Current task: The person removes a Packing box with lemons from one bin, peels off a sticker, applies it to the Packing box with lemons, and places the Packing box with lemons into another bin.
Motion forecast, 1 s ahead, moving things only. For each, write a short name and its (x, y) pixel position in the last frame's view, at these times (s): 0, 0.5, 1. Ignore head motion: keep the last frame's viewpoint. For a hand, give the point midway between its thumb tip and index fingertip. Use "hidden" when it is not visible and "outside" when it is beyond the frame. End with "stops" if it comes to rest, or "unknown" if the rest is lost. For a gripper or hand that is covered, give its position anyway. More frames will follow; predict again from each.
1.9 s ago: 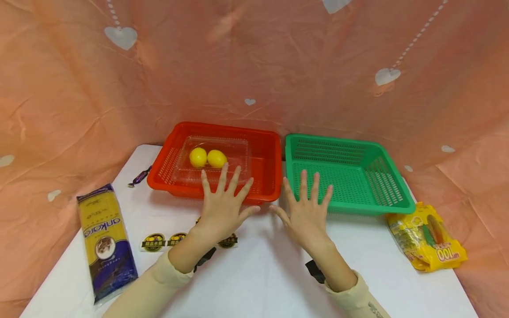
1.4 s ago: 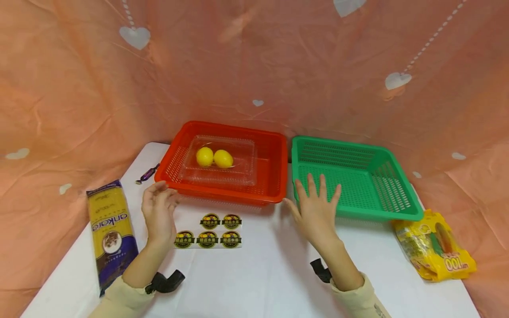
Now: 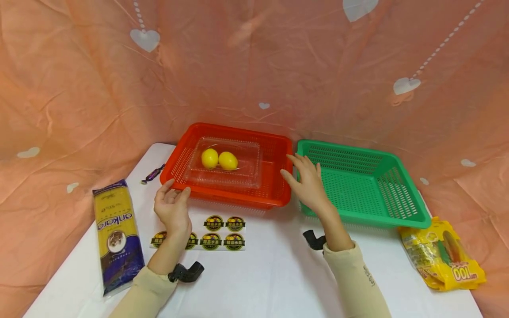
right hand: (281, 163) (267, 138) (257, 134)

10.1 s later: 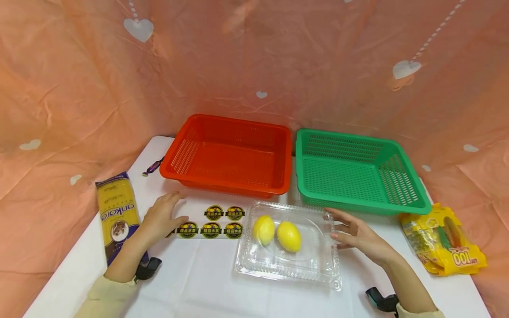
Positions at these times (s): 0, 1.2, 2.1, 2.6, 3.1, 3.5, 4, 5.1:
white sticker sheet: (200, 221) (199, 222) (198, 229) (195, 222) (195, 209) (202, 204) (254, 208) (266, 234)
round black and yellow sticker: (213, 212) (213, 214) (212, 220) (207, 213) (209, 203) (217, 199) (267, 190) (283, 202)
left hand: (185, 208) (201, 216) (197, 214) (192, 208) (193, 198) (199, 192) (244, 189) (272, 210)
right hand: (325, 221) (331, 226) (332, 226) (337, 223) (340, 217) (329, 214) (304, 215) (277, 216)

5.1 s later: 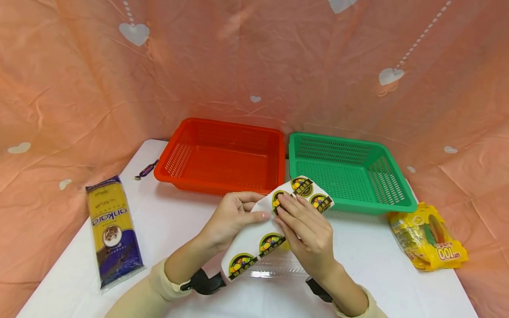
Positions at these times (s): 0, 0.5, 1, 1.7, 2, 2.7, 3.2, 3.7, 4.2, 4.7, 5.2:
white sticker sheet: (264, 231) (259, 238) (240, 235) (179, 227) (187, 227) (194, 234) stops
round black and yellow sticker: (280, 201) (281, 207) (293, 212) (299, 213) (299, 213) (300, 214) (296, 214) (295, 212) (292, 211) (289, 214) (287, 216)
left hand: (269, 210) (265, 219) (234, 219) (181, 212) (192, 214) (182, 198) (206, 200) (287, 222) (290, 219) (282, 218) (274, 217)
right hand: (274, 215) (286, 214) (300, 212) (307, 214) (307, 214) (307, 215) (303, 218) (302, 217) (295, 218) (291, 220) (295, 220)

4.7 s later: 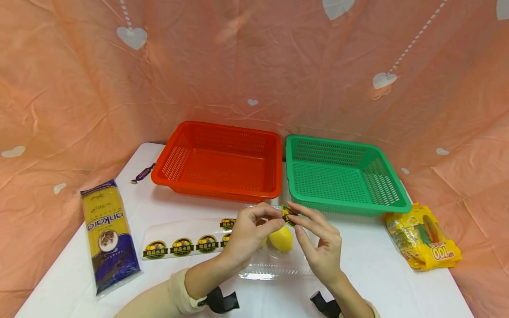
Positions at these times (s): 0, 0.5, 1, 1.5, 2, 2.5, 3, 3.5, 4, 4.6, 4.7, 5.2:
round black and yellow sticker: (287, 216) (285, 218) (289, 224) (287, 231) (285, 234) stops
left hand: (280, 220) (273, 219) (275, 225) (275, 230) (273, 234) (272, 238) (272, 238) (273, 238) (273, 238) (275, 234) (275, 233) (275, 227)
right hand: (289, 222) (293, 221) (295, 225) (293, 231) (292, 234) (291, 234) (291, 234) (289, 229) (283, 232) (282, 223) (282, 222) (285, 216)

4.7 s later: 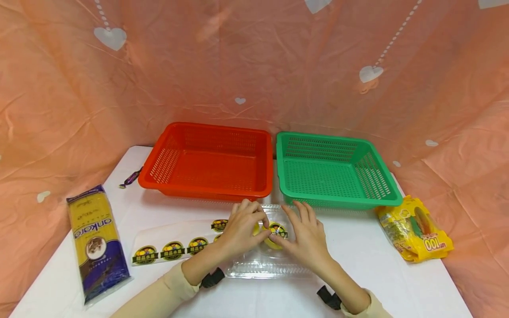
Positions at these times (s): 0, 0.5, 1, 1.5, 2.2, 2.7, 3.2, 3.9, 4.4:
left hand: (266, 232) (267, 226) (264, 225) (265, 228) (266, 227) (261, 224) (252, 221) (237, 220) (236, 220)
right hand: (273, 221) (276, 215) (280, 214) (275, 222) (278, 219) (285, 219) (300, 219) (360, 207) (384, 203)

